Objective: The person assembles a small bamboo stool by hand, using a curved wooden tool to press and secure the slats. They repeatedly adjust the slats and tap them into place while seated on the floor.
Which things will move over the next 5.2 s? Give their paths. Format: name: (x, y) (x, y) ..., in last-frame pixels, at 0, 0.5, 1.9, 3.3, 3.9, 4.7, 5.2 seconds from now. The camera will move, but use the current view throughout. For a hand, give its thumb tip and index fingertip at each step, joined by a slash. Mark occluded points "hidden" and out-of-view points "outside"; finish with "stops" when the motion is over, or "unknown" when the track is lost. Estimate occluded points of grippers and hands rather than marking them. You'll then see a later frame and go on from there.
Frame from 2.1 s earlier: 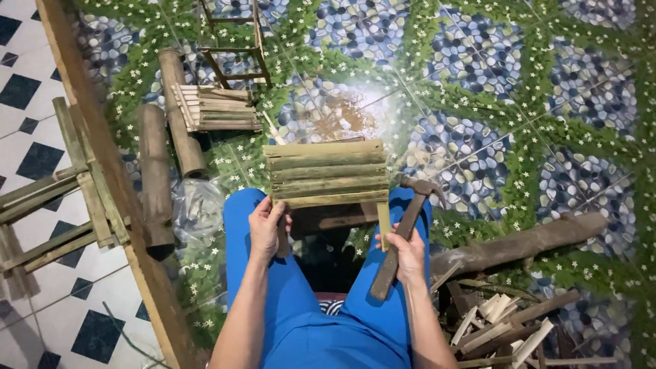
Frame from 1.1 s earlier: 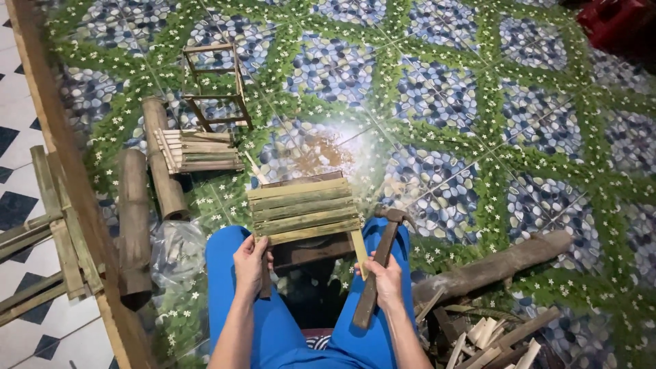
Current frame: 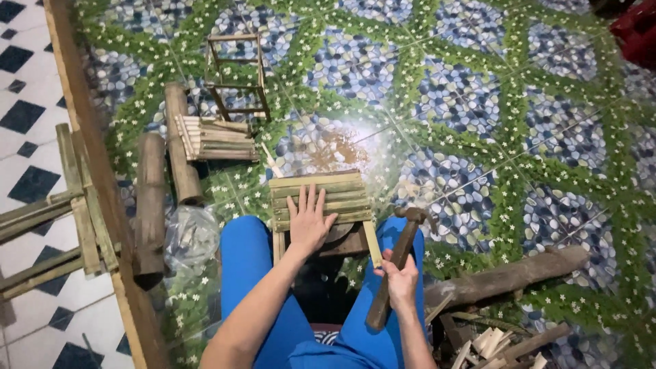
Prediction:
claw hammer with wooden handle: (396, 263) (344, 253) (311, 249) (313, 243) (305, 240) (306, 232) (305, 227)
left hand: (336, 214)/(323, 189) (272, 196)/(280, 197) (262, 207)/(279, 216) (276, 216)/(278, 214) (269, 218)/(282, 216) (275, 209)/(281, 203) (279, 197)/(281, 195)
right hand: (383, 261)/(389, 251) (335, 259)/(343, 239) (309, 263)/(315, 241) (311, 258)/(319, 237) (304, 254)/(306, 234) (302, 246)/(305, 228) (302, 239)/(305, 223)

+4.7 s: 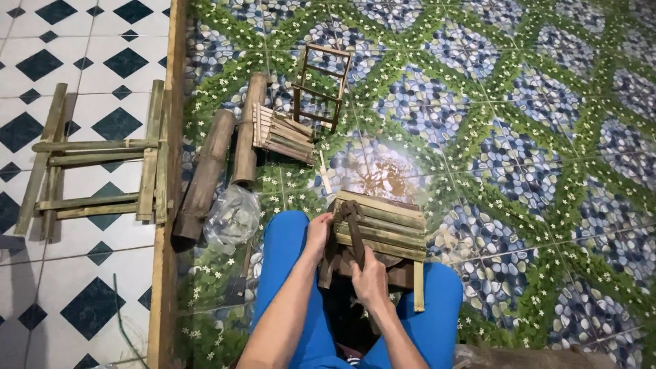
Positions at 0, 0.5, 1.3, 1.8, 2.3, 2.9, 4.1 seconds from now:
claw hammer with wooden handle: (359, 251) (360, 246) (363, 234) (358, 233) (374, 257) (374, 245) (370, 249)
left hand: (332, 219)/(338, 215) (333, 208)/(334, 206) (332, 206)/(335, 202) (333, 201)/(335, 201) (343, 193)/(344, 201) (340, 191)/(332, 207) (341, 197)/(330, 208)
right hand: (352, 263)/(359, 247) (354, 257)/(361, 242) (356, 243)/(366, 229) (352, 242)/(360, 229) (366, 269)/(375, 252) (364, 256)/(373, 239) (362, 259)/(370, 241)

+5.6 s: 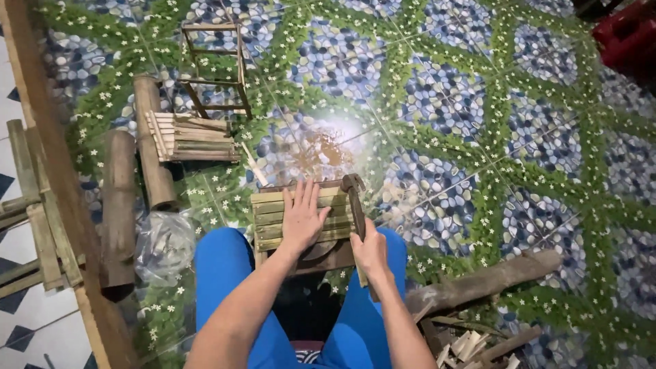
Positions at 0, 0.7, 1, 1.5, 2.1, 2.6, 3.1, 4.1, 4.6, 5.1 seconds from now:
claw hammer with wooden handle: (362, 231) (366, 244) (364, 242) (370, 258) (372, 268) (376, 270) (379, 274) (378, 277) (376, 280) (310, 281)
left hand: (332, 208)/(318, 185) (332, 206)/(317, 185) (332, 206)/(318, 185) (332, 206)/(318, 185) (331, 207)/(320, 182) (332, 206)/(319, 181) (331, 203)/(318, 180) (271, 234)/(268, 238) (268, 238)/(270, 238) (251, 236)/(266, 241)
right hand: (351, 235)/(357, 221) (355, 245)/(362, 232) (355, 248)/(362, 234) (360, 258)/(366, 244) (364, 269)/(368, 257) (367, 275)/(372, 260) (369, 282)/(378, 269) (368, 281)/(380, 269) (366, 283)/(371, 276) (298, 287)/(304, 265)

